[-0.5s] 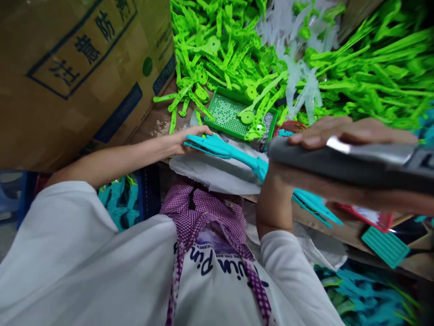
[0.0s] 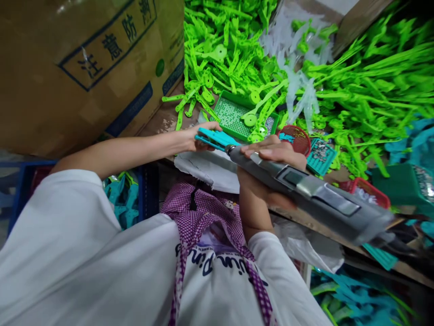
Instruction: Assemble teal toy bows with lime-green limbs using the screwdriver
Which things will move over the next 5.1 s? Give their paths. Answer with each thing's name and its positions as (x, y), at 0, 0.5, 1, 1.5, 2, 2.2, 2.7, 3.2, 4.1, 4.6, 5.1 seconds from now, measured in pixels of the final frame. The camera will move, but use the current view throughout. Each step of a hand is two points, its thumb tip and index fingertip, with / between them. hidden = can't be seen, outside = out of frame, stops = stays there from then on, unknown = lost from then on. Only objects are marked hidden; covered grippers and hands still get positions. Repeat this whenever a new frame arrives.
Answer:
grey electric screwdriver: (305, 190) (295, 121) (289, 75) (292, 81) (278, 73) (270, 72) (270, 78) (272, 77) (267, 112) (269, 111) (265, 107)
teal toy bow with lime-green limbs: (255, 169) (249, 171) (249, 170) (250, 169) (252, 168) (253, 166) (252, 165) (252, 166) (244, 160) stops

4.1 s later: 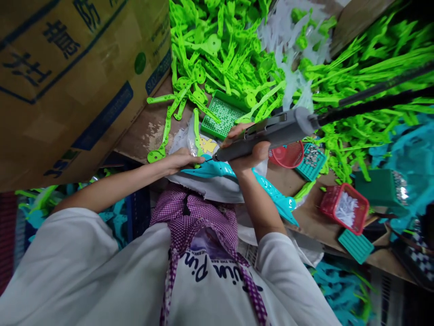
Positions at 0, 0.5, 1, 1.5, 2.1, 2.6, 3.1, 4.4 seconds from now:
grey electric screwdriver: (268, 134) (270, 133) (266, 125) (278, 138) (264, 139) (237, 139) (319, 123) (282, 85)
teal toy bow with lime-green limbs: (239, 173) (240, 174) (239, 175) (240, 174) (238, 174) (242, 176) (246, 180) (245, 178)
left hand: (208, 162)/(204, 162) (208, 162)/(201, 163) (208, 164)/(198, 164) (206, 160)/(194, 163) (206, 161)/(196, 163) (209, 161)/(201, 164) (193, 173)/(192, 168) (191, 174)/(194, 172)
right hand: (264, 142)/(231, 137) (268, 143)/(231, 136) (272, 124)/(234, 129) (282, 147)/(242, 137) (251, 150)/(220, 140) (225, 156)/(212, 136) (314, 115)/(277, 115) (281, 79)/(254, 85)

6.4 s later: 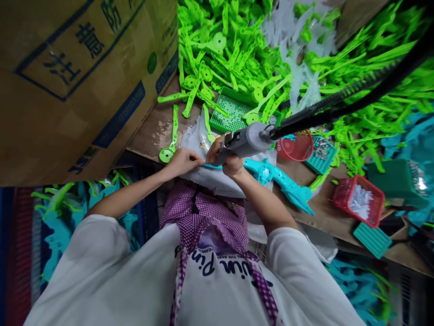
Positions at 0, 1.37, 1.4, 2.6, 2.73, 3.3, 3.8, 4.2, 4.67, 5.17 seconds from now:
grey electric screwdriver: hidden (293, 67) (290, 67) (317, 128) (316, 127) (276, 72) (276, 68) (315, 60) (300, 130) (274, 142)
left hand: (203, 161)/(201, 166) (195, 166)/(195, 166) (195, 166)/(195, 166) (232, 170)/(230, 159) stops

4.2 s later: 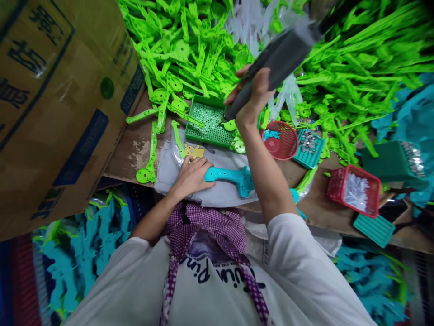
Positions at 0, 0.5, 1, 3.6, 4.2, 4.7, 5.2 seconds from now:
grey electric screwdriver: (268, 71) (262, 148) (240, 161) hidden (338, 173) (331, 176) (274, 75)
teal toy bow with lime-green limbs: (243, 179) (241, 184) (245, 178) (233, 179) stops
left hand: (214, 182)/(213, 169) (215, 181)/(214, 170) (215, 180)/(211, 172) (220, 180)/(220, 170) stops
right hand: (268, 69)/(237, 80) (252, 164)/(224, 153) (219, 182)/(216, 170) unknown

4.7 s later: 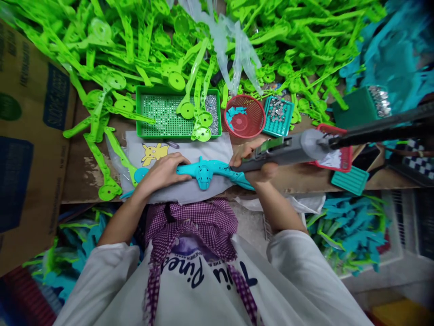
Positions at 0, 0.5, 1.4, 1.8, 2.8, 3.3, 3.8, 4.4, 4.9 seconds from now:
grey electric screwdriver: (283, 152) (195, 47) (222, 31) (295, 150) (255, 70) (161, 58) (166, 51) (335, 156) (318, 163)
right hand: (269, 167)/(236, 153) (181, 50)/(172, 73) (219, 34)/(186, 51) (280, 169)/(241, 149) (242, 95)/(207, 100) (134, 67)/(146, 85) (139, 49)/(142, 65) (321, 168)/(266, 156) (313, 176)/(262, 159)

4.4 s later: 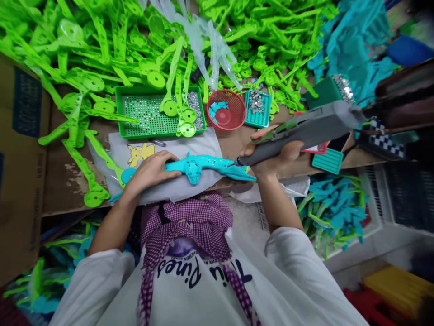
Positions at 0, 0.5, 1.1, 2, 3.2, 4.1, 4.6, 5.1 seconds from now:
grey electric screwdriver: (302, 132) (290, 141) (278, 142) (145, 50) (303, 113) (298, 147) (338, 116) (277, 109)
left hand: (180, 173)/(178, 162) (181, 173)/(178, 162) (180, 173)/(178, 162) (179, 174)/(179, 164) (179, 173)/(178, 163) (180, 173)/(178, 162) (184, 172)/(181, 155) (207, 162)/(200, 157)
right hand: (291, 143)/(246, 142) (286, 153)/(244, 146) (272, 153)/(243, 148) (125, 47)/(135, 67) (301, 126)/(252, 123) (288, 155)/(263, 148) (372, 121)/(285, 118) unknown

